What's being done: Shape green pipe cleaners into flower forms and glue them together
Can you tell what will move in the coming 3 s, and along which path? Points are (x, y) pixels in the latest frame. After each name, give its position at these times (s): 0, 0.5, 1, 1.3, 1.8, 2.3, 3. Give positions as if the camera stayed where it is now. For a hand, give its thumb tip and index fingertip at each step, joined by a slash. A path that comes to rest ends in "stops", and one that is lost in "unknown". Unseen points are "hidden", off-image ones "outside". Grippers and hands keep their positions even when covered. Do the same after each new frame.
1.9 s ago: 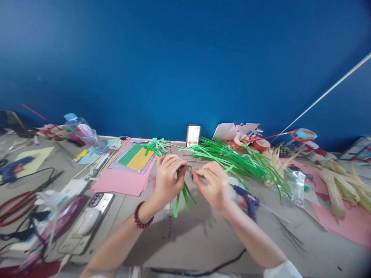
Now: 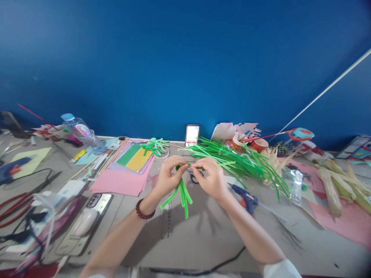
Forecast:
green pipe cleaner flower bundle: (181, 181) (184, 182) (183, 175) (184, 174) (187, 168) (186, 167) (176, 157)
left hand: (188, 165)/(189, 168) (190, 169)/(192, 173) (186, 162)/(187, 164) (186, 163)/(190, 161) (189, 163)/(190, 162) (186, 160)/(185, 161) (175, 152)/(173, 150)
right hand: (194, 167)/(191, 169) (195, 163)/(195, 167) (192, 165)/(189, 167) (192, 165)/(189, 164) (196, 163)/(191, 162) (201, 160)/(197, 158) (195, 180)/(198, 178)

